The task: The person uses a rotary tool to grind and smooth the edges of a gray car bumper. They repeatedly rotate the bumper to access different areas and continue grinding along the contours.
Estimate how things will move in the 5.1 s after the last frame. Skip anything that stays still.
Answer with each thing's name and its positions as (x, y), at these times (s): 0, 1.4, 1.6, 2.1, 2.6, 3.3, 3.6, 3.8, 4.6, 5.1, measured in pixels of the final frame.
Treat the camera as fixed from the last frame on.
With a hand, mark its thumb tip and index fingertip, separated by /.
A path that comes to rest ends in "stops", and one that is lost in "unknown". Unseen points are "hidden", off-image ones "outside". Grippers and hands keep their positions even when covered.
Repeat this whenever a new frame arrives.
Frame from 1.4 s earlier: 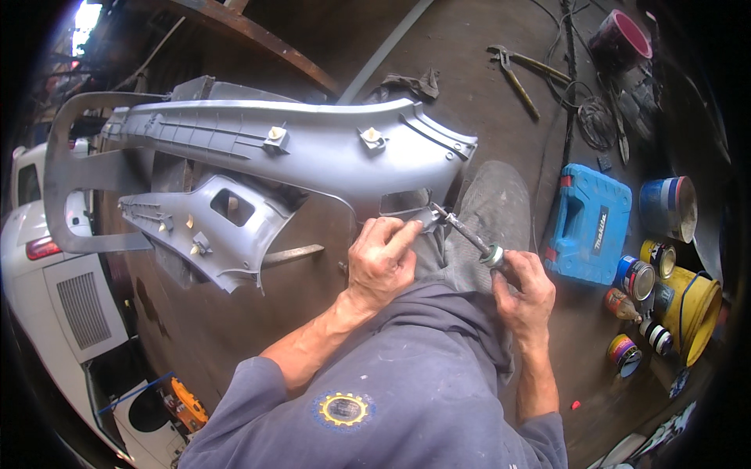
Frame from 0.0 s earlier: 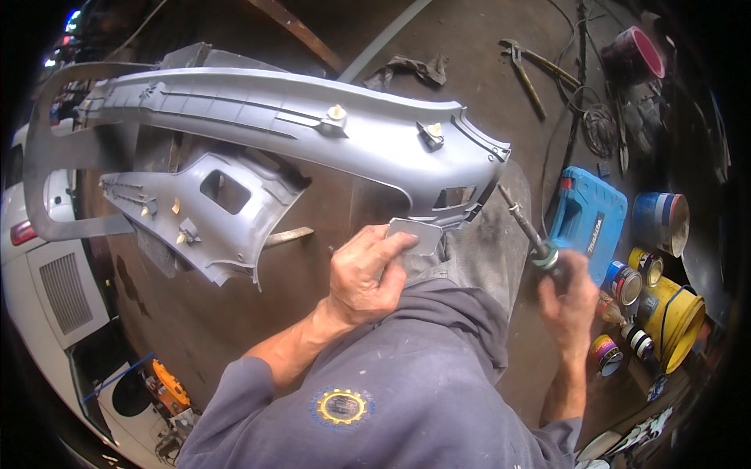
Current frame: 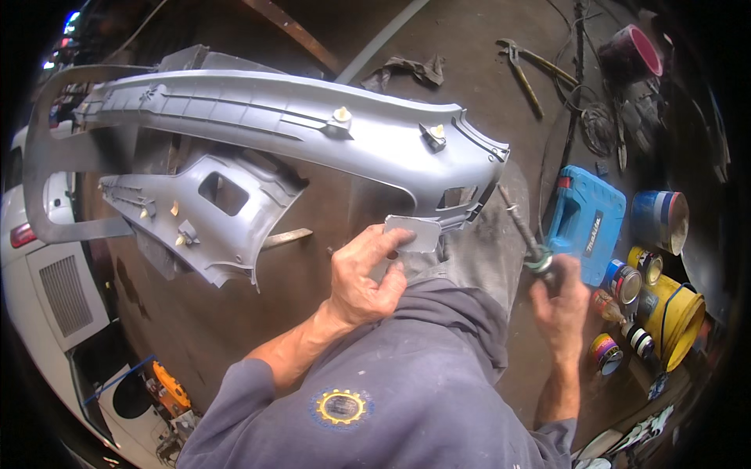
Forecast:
long gray plastic trim panel: (326, 129) (338, 122) stops
corded tool with metal shaft: (535, 251) (518, 233) (518, 231) (517, 227) (518, 226) (522, 220) (526, 221) (517, 232) (512, 233) (520, 227)
left hand: (404, 258)/(412, 233) (437, 213)/(425, 223) stops
right hand: (538, 277)/(550, 258) (532, 258)/(535, 236) (532, 259)/(534, 235) (535, 253)/(537, 234) (535, 252)/(536, 235) (540, 248)/(541, 229) (539, 249)/(539, 231) (532, 256)/(534, 240) (526, 259)/(529, 241) (530, 257)/(534, 236)

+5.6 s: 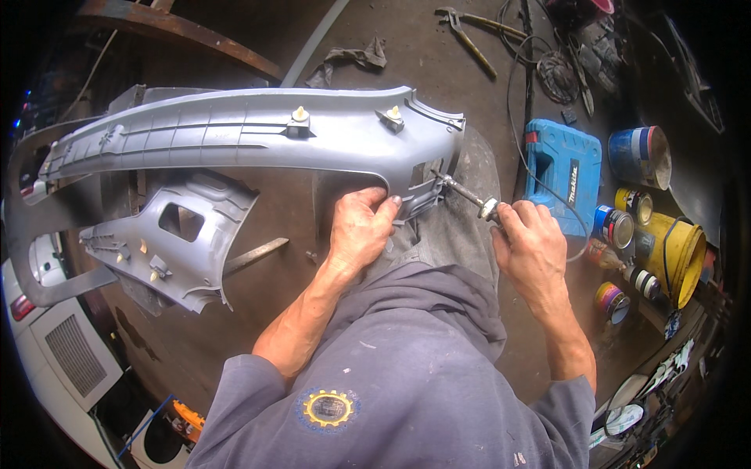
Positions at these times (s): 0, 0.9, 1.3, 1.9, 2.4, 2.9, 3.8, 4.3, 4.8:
long gray plastic trim panel: (282, 130) (229, 116) (232, 109) (228, 134) (195, 168) (209, 141) (205, 131) (190, 112) (208, 113)
corded tool with metal shaft: (485, 206) (525, 309) hidden hidden hidden hidden hidden hidden hidden
small gray plastic plate: hidden (327, 222) (331, 218) (332, 221) (332, 223) (362, 263) stops
left hand: (399, 199)/(391, 216) (334, 172)/(333, 177) (337, 169)/(336, 173) (338, 177)/(338, 167) (346, 223)/(331, 214) (307, 230)/(336, 200) (352, 174)/(353, 159) (366, 162)/(375, 163) (378, 178)/(372, 176)
right hand: (500, 234)/(501, 211) (535, 298)/(537, 309) (491, 157)/(496, 142) (413, 134)/(404, 112) (443, 162)/(433, 148) (449, 121)/(437, 113) (370, 103)/(355, 47) (377, 107)/(356, 68) (373, 115)/(352, 68)

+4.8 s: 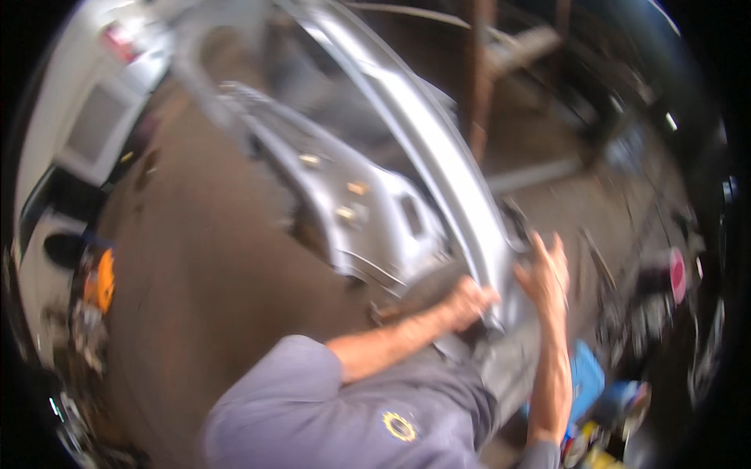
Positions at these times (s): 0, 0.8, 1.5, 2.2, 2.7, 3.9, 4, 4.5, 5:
long gray plastic trim panel: (440, 158) (459, 184) (462, 187) (458, 187) (456, 182) (460, 187) (460, 187) (470, 206) (458, 206)
left hand: (486, 306)/(484, 301) (489, 295)/(492, 289) (491, 295)/(495, 289) (492, 298)/(495, 296) (497, 311)/(499, 312) (498, 310)/(499, 313) (497, 308)/(492, 317) (486, 295)/(491, 292) (448, 240)/(464, 244)
right hand: (521, 270)/(536, 234) (518, 269)/(537, 235) (525, 270)/(542, 236) (517, 273)/(517, 275) (523, 283)/(517, 292) (528, 309)/(531, 306) (533, 297)/(533, 298) (516, 294)/(521, 287) outside

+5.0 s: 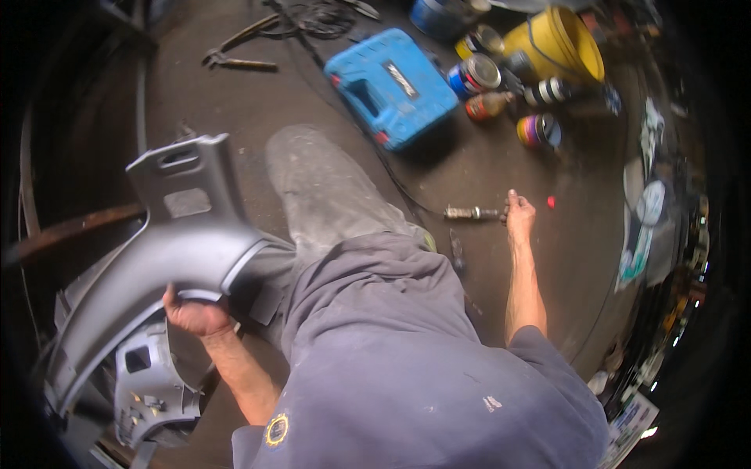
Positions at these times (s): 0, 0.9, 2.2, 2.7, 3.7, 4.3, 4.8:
long gray plastic trim panel: (135, 281) (166, 261) (164, 260) (174, 260) (156, 267) stops
small dark sanding piece: hidden (436, 67) (358, 177) (405, 174) (286, 153) (288, 153) (341, 103)
left hand: (167, 288)/(171, 264) (226, 190)/(194, 171) (357, 188)/(343, 179) (293, 186)/(235, 146) (259, 146)/(236, 133) (258, 145)/(239, 132) (278, 152)/(225, 124)
right hand: (508, 193)/(506, 198) (440, 74)/(442, 68) (364, 189)/(353, 160) (403, 177)/(397, 168) (288, 157)/(287, 143) (293, 159)/(292, 144) (337, 113)/(342, 102)

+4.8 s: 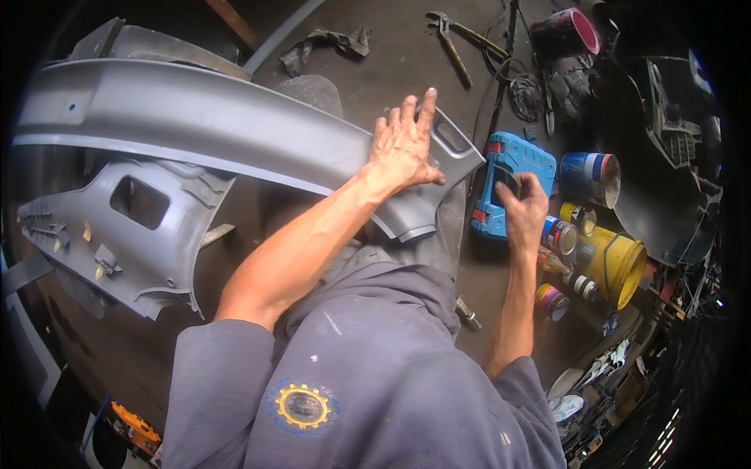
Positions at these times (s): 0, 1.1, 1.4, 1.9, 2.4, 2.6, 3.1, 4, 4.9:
long gray plastic trim panel: (258, 129) (252, 130) (254, 126) (262, 130) (263, 127) (258, 126) (248, 123) (246, 119) (243, 124)
small dark sanding piece: (507, 182) (431, 168) (456, 154) (466, 197) (465, 173) (452, 169) (421, 145) (417, 129) (414, 163)
left hand: (431, 156)/(430, 93) (416, 152)/(436, 107) (424, 157)/(431, 96) (420, 158)/(430, 101) (419, 156)/(428, 101) (421, 141)/(417, 90) (411, 108)/(410, 118) (409, 117)/(405, 117) (409, 125)/(401, 104)
right hand: (499, 185)/(507, 181) (440, 189)/(431, 172) (456, 166)/(452, 154) (465, 205)/(463, 180) (467, 180)/(462, 163) (451, 174)/(451, 159) (419, 150)/(424, 140) (415, 137)/(416, 130) (422, 168)/(416, 149)

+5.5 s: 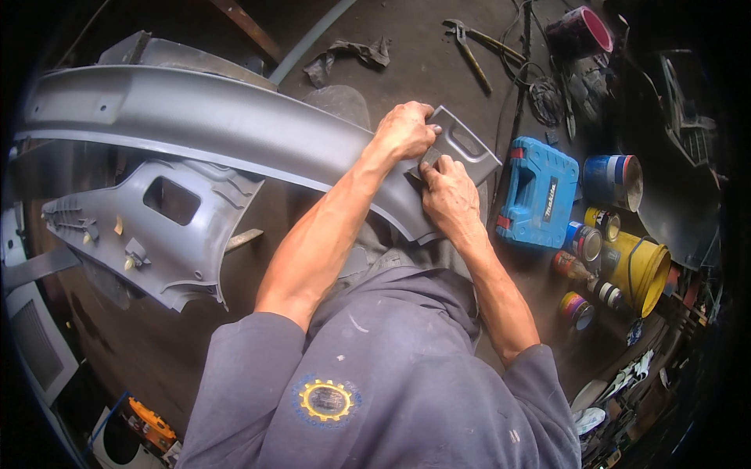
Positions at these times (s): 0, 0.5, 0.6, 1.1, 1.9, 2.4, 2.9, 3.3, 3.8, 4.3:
long gray plastic trim panel: (268, 129) (272, 130) (266, 134) (265, 134) (274, 134) (273, 125) (269, 122) (269, 112) (269, 112) (281, 110)
small gray plastic plate: hidden hidden hidden (351, 261) (351, 261) (351, 261) (351, 261) (351, 261) (360, 257) (429, 165)
small dark sanding piece: (421, 176) (473, 168) (474, 177) (464, 186) (527, 259) (460, 198) (530, 252) (523, 266) (508, 295) hidden
left hand: (436, 127)/(425, 120) (431, 160)/(424, 111) (424, 164)/(420, 109) (417, 163)/(417, 111) (429, 179)/(415, 98) (417, 156)/(419, 105) (421, 166)/(419, 110) (366, 153)/(363, 126) (337, 228)/(337, 213) (391, 201)/(406, 188)
right hand: (430, 180)/(428, 172) (473, 178)/(469, 167) (478, 183)/(476, 168) (459, 187)/(465, 181) (520, 258)/(526, 257) (456, 204)/(459, 192) (519, 245)/(532, 241) (435, 249)/(436, 239) (387, 257)/(386, 246) (447, 171)/(447, 156)

